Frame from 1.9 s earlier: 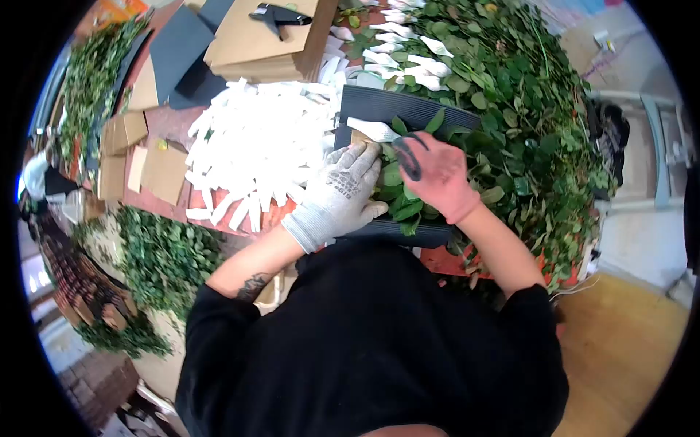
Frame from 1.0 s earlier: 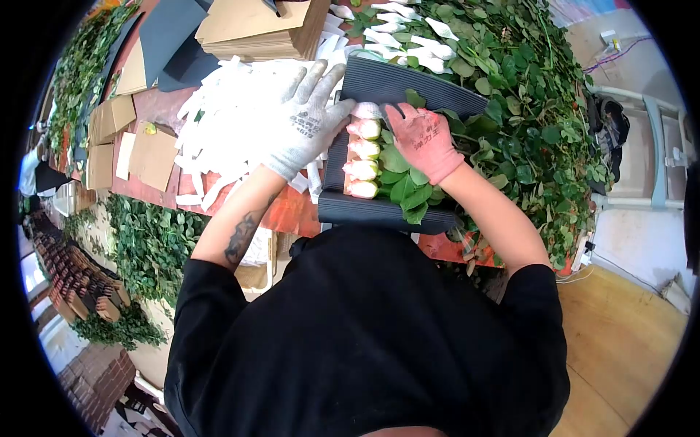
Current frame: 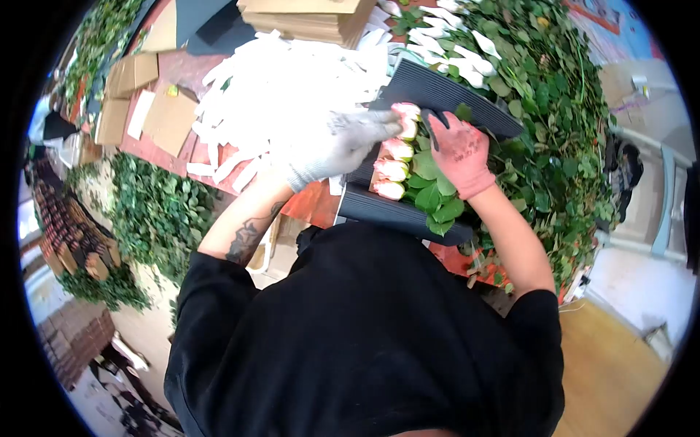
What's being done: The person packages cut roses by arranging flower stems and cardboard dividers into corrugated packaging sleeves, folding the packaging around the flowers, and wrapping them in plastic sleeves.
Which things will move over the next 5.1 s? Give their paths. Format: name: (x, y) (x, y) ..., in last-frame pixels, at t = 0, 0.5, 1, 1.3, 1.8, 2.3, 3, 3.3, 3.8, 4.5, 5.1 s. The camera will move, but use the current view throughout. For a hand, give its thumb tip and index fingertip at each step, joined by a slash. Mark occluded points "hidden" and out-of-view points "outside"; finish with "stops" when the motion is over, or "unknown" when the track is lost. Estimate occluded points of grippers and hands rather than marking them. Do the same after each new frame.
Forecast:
bunch of pink roses: (429, 169) (429, 169) (429, 169) (429, 169) (429, 169) (416, 157) (419, 154) (422, 151) (428, 145) (413, 149) (416, 154)
left hand: (368, 136)/(400, 124) (361, 175)/(360, 168) (374, 175)/(369, 169) (373, 171)/(368, 168) (362, 136)/(376, 127) (367, 170)/(398, 165) (393, 170)/(400, 160) (389, 189)/(399, 172) (371, 212)/(385, 198) (373, 205)/(390, 181) (393, 216)/(403, 164)
right hand: (434, 146)/(427, 121) (436, 139)/(435, 119) (435, 137)/(433, 118) (435, 137)/(432, 118) (450, 148)/(446, 123) (435, 177)/(442, 157) (407, 202)/(402, 178) (408, 196)/(412, 182) (409, 191)/(414, 172) (416, 170)/(418, 147) (421, 153)/(425, 132)

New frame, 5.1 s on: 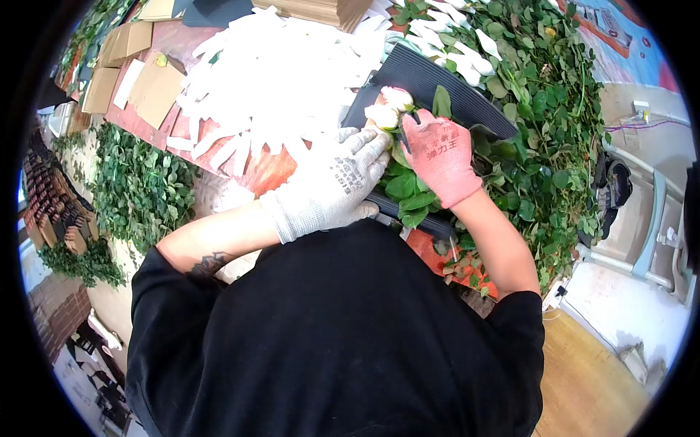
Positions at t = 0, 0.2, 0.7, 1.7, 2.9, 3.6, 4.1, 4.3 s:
black corrugated packaging sleeve: (421, 137) (421, 137) (421, 137) (421, 137) (420, 171) (417, 175) (426, 167) (419, 163)
bunch of pink roses: (402, 147) (401, 149) (413, 148) (504, 202) stops
brown cardboard divider: (155, 93) (155, 93) (155, 93) (208, 73) (395, 165) (387, 174) hidden hidden
left hand: (370, 207)/(387, 153) (371, 208)/(385, 153) (385, 174)/(396, 137) (183, 66)/(186, 53) (386, 184)/(412, 153) (383, 180)/(427, 143) (407, 147)/(397, 130) (405, 135)/(399, 122)
right hand: (407, 145)/(413, 123) (416, 139)/(415, 134) (417, 138)/(419, 111) (420, 197)/(431, 139) (450, 148)/(451, 132) (398, 262)/(394, 243) (473, 199)/(462, 186) (507, 227)/(528, 216)

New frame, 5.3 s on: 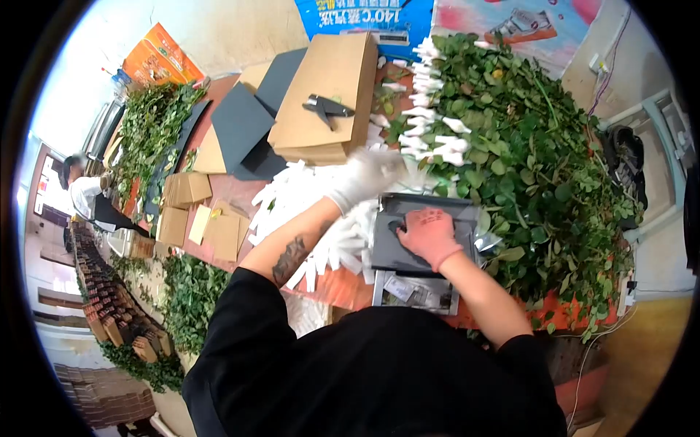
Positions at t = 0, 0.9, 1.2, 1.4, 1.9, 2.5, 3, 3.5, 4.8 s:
black stapler: (327, 109) (313, 159) (358, 249) (364, 236) (370, 227) (317, 229) (315, 195) (339, 182) (320, 263)
black corrugated packaging sleeve: (424, 233) (425, 232) (422, 233) (423, 233) (421, 233) (389, 239) (408, 239) (410, 236) (417, 235)
left hand: (397, 172)/(398, 163) (309, 182)/(313, 169) (339, 272)/(338, 233) (342, 260)/(361, 235) (356, 250)/(356, 236) (263, 237)/(305, 220) (328, 201)/(318, 173) (357, 188)/(350, 172) (333, 263)/(319, 247)
right hand: (398, 229)/(413, 222) (410, 223)/(414, 204) (411, 225)/(414, 203) (409, 224)/(415, 198) (410, 223)/(415, 198) (344, 257)/(339, 213) (420, 241)/(418, 221) (419, 243)/(417, 221) (410, 236)/(417, 222)

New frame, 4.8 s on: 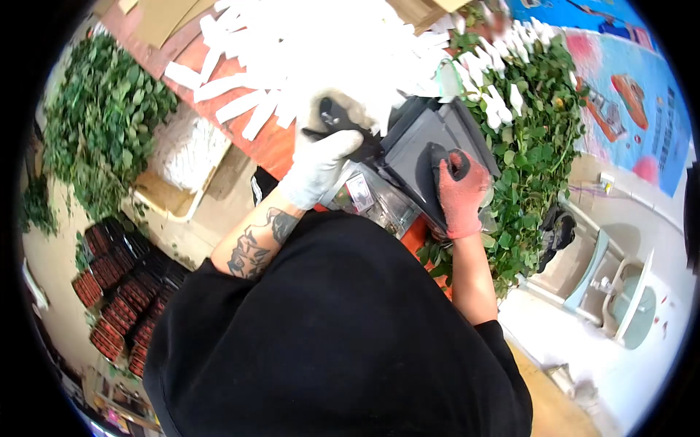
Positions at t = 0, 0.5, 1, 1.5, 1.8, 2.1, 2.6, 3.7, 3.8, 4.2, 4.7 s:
black stapler: (346, 129) (474, 215) (502, 228) (493, 213) (486, 212) (509, 232) (532, 15) outside stops
black corrugated packaging sleeve: (435, 162) (508, 204) (462, 183) (462, 183) (465, 182) (463, 183) (531, 242) hidden hidden (493, 218) (458, 180)
left hand: (364, 140)/(347, 97) (469, 284)/(473, 302) (473, 166)/(472, 155) (472, 162)/(470, 152) (474, 164)/(472, 155) (471, 163)/(469, 155) (518, 35)/(517, 24) (466, 373)/(491, 353) (468, 363)/(494, 342) (464, 222)/(490, 196) (447, 197)/(475, 177)
right hand: (436, 161)/(451, 153) (487, 270)/(460, 208) (509, 257)/(516, 224) (503, 244)/(501, 214) (499, 239)/(501, 216) (519, 259)/(527, 242) (480, 305)/(513, 275) (322, 383)/(320, 379) (324, 386)/(319, 381) (421, 370)/(438, 360) (486, 165)/(491, 162)

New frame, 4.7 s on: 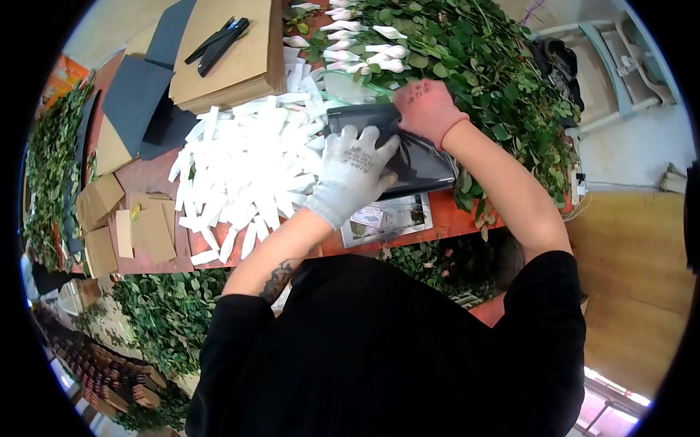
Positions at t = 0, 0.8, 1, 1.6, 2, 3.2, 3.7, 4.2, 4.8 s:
black corrugated packaging sleeve: (394, 151) (415, 166) (415, 166) (415, 166) (415, 166) (359, 157) (416, 147) (415, 148) (395, 148)
bunch of pink roses: (498, 147) (498, 147) (498, 147) (498, 147) (498, 147) (463, 150) (477, 152) (478, 148) (463, 154)
strip of clear tape: hidden (494, 358) (497, 352) (450, 382) (471, 367) (437, 171) (455, 179) (463, 182) (458, 191)
left hand: (391, 175)/(394, 141) (483, 308)/(487, 297) (481, 356)/(482, 349) (481, 366)/(474, 367) (502, 346)/(494, 348) (413, 118)/(413, 117) (395, 91)/(384, 66) (398, 153)/(378, 139) (452, 186)/(443, 176)
right hand: (402, 116)/(405, 107) (496, 365)/(492, 363) (495, 358)/(492, 354) (419, 406)/(421, 404) (444, 400)/(455, 392) (457, 214)/(458, 206) (459, 213)/(457, 203) (472, 209)/(468, 202) (467, 223)/(465, 217)

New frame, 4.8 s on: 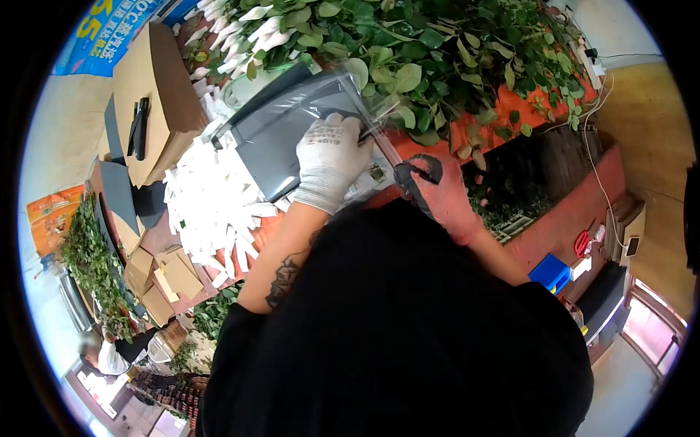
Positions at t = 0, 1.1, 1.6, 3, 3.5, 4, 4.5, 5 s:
black corrugated packaging sleeve: (290, 131) (301, 116) (288, 132) (371, 17) hidden hidden hidden outside
bunch of pink roses: (399, 82) (407, 77) (386, 50) outside hidden hidden outside (373, 429)
left hand: (368, 139)/(354, 132) (290, 166)/(285, 130) (278, 249)/(269, 224) (126, 166)/(267, 65) unknown
right hand: (406, 175)/(407, 167) (393, 175)/(399, 161) (227, 205)/(229, 198) (570, 49)/(616, 41) unknown

